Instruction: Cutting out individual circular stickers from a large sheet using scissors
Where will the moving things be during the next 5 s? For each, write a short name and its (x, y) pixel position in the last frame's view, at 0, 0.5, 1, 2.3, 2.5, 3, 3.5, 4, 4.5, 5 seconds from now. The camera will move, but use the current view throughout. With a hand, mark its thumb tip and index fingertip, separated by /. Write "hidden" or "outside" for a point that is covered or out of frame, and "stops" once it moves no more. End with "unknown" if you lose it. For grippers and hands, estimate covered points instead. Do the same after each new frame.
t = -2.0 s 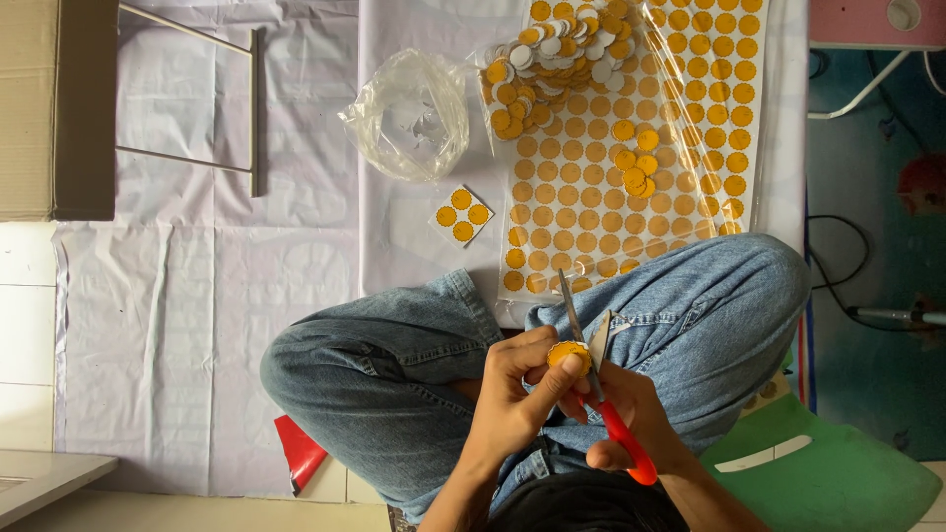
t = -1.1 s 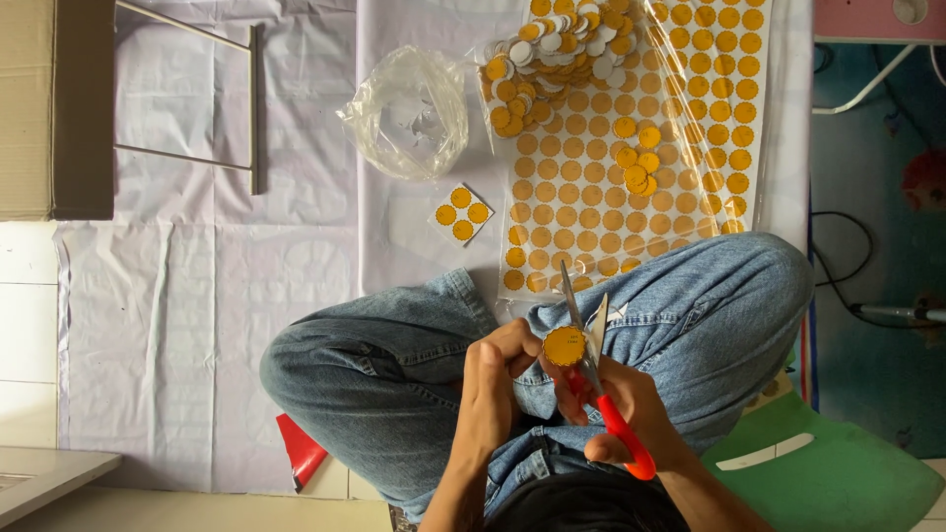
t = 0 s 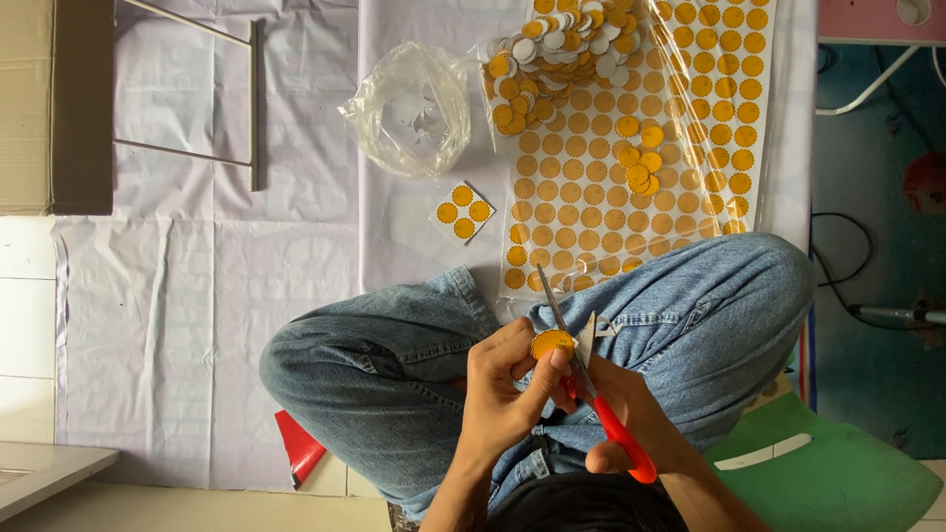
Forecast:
left hand: (563, 347)/(542, 387) (562, 346)/(547, 377) (562, 345)/(553, 371) (565, 349)/(564, 391) (564, 350)/(566, 391) (567, 350)/(547, 391) (567, 351)/(524, 385) (567, 352)/(520, 384) (569, 350)/(541, 388) (551, 345)/(544, 377)
right hand: (598, 463)/(559, 394) (592, 465)/(550, 369) (593, 466)/(549, 375) (597, 470)/(551, 374) (596, 472)/(551, 373) (602, 472)/(551, 382) (604, 471)/(552, 384) (604, 472)/(552, 382) (601, 468)/(563, 396) (606, 469)/(546, 376)

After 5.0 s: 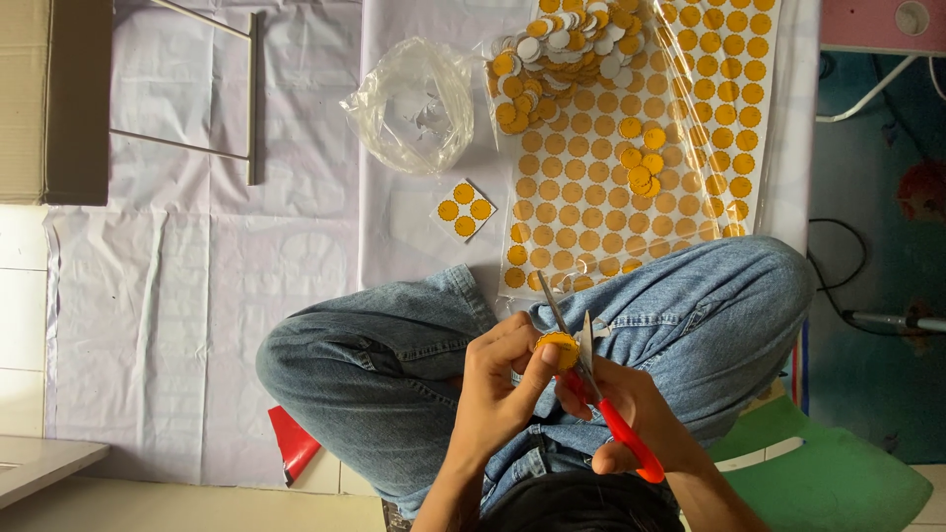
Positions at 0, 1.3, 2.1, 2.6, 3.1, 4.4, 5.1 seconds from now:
left hand: (555, 344)/(547, 376) (563, 354)/(565, 396) (563, 352)/(572, 402) (562, 350)/(561, 394) (565, 352)/(576, 396) (575, 354)/(575, 383) (479, 337)/(531, 374)
right hand: (609, 469)/(548, 376) (604, 473)/(548, 377) (605, 472)/(553, 385) (603, 469)/(554, 385) (602, 468)/(564, 395) (592, 454)/(571, 393) (584, 446)/(556, 393)

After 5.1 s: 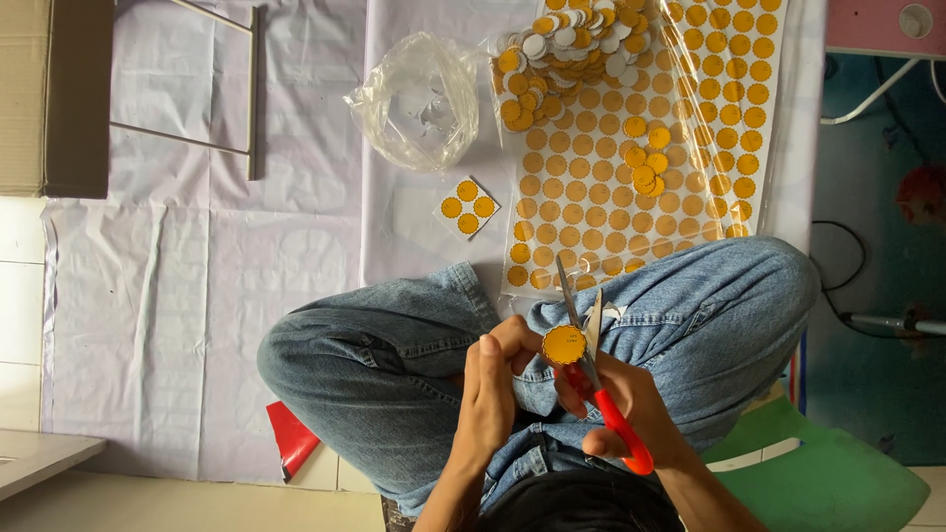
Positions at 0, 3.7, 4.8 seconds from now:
red-handled scissors: (588, 365) (598, 279) (650, 358)
round yellow sticker: (563, 346) (575, 250) (632, 336)
left hand: (486, 335)/(537, 372) (500, 314)/(490, 276) (625, 333)/(601, 357)
right hand: (591, 445)/(561, 392) (583, 315)/(566, 281) (666, 452)/(609, 376)

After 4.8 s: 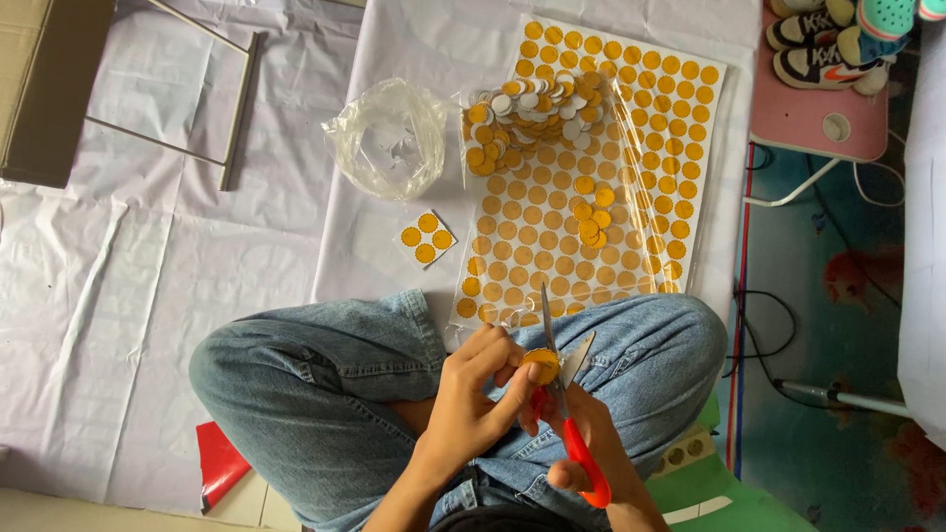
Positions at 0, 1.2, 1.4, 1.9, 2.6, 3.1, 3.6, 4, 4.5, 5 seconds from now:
left hand: (534, 362)/(513, 384) (534, 366)/(518, 385) (532, 367)/(519, 385) (530, 367)/(521, 383) (533, 363)/(516, 385) (538, 366)/(518, 390) (538, 369)/(528, 390) (537, 371)/(533, 390) (538, 371)/(532, 393) (536, 372)/(529, 399)
right hand: (558, 476)/(525, 406) (567, 475)/(525, 397) (569, 476)/(525, 390) (572, 477)/(524, 392) (571, 471)/(535, 411) (573, 472)/(533, 411) (573, 478)/(532, 403) (574, 480)/(530, 397) (574, 484)/(541, 418) (570, 483)/(543, 418)

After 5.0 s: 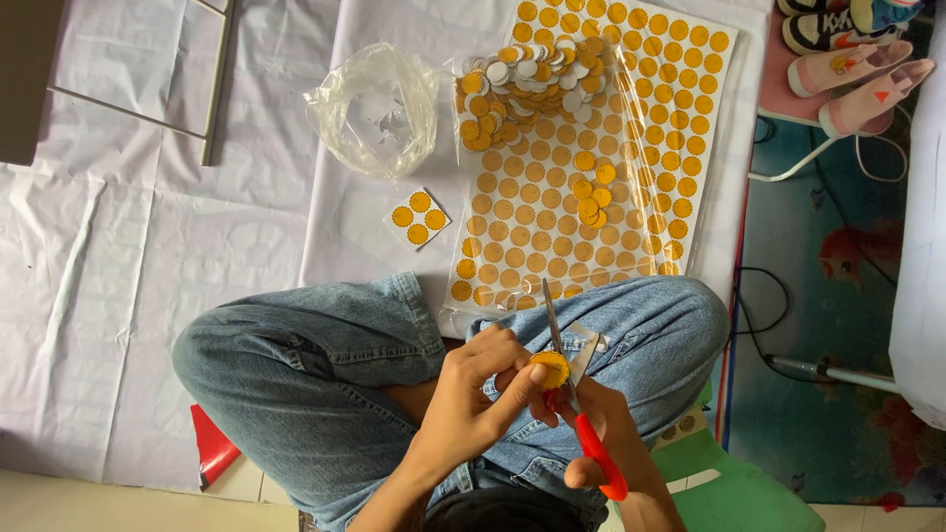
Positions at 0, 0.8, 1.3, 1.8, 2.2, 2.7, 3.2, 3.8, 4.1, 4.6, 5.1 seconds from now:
red-handled scissors: (569, 386) (559, 382) (510, 354) (521, 342) (567, 328) (568, 329) (570, 333) (548, 332) (540, 333) (547, 315) (558, 305)
round yellow sticker: (548, 371) (540, 364) (459, 349) (478, 393) (511, 359) (514, 368) (520, 378) (506, 387) (502, 382) (508, 363) (506, 347)
left hand: (542, 367)/(533, 393) (534, 360)/(518, 382) (454, 348)/(445, 375) (470, 392)/(462, 413) (490, 375)/(482, 340) (520, 385)/(519, 346) (528, 400)/(524, 354) (514, 402)/(513, 368) (508, 393)/(509, 363) (510, 378)/(506, 349) (522, 375)/(504, 325)
right hand: (575, 479)/(545, 408) (558, 465)/(538, 412) (495, 420)/(481, 347) (488, 393)/(489, 350) (519, 364)/(532, 328) (520, 373)/(532, 336) (533, 382)/(534, 342) (511, 385)/(514, 345) (505, 383)/(509, 343) (512, 367)/(517, 328) (517, 354)/(525, 310)

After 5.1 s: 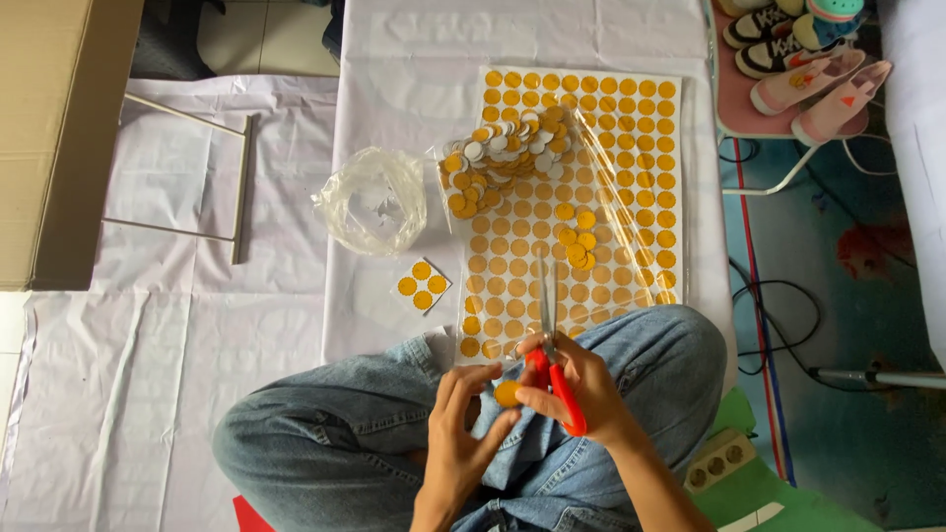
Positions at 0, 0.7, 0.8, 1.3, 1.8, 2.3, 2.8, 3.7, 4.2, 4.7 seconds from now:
red-handled scissors: (550, 347) (554, 354) (554, 353) (587, 354) (582, 362) (570, 353) (550, 354) (548, 343) (585, 238) (554, 186)
round yellow sticker: (508, 393) (514, 413) (513, 409) (526, 391) (521, 402) (519, 404) (518, 417) (522, 394) (559, 273) (555, 222)
left hand: (523, 417)/(502, 372) (510, 417)/(504, 430) (507, 414)/(503, 429) (511, 411)/(512, 406) (506, 400)/(510, 405) (507, 400)/(504, 411) (511, 404)/(509, 414) (522, 399)/(509, 406) (458, 370)/(462, 368) (454, 363)/(457, 358)
right hand: (519, 398)/(521, 356) (525, 404)/(525, 363) (525, 401)/(526, 359) (541, 389)/(556, 351) (538, 400)/(549, 361) (534, 403)/(538, 368) (533, 416)/(525, 380) (534, 393)/(524, 364) (566, 278)/(568, 253) (562, 201)/(557, 204)

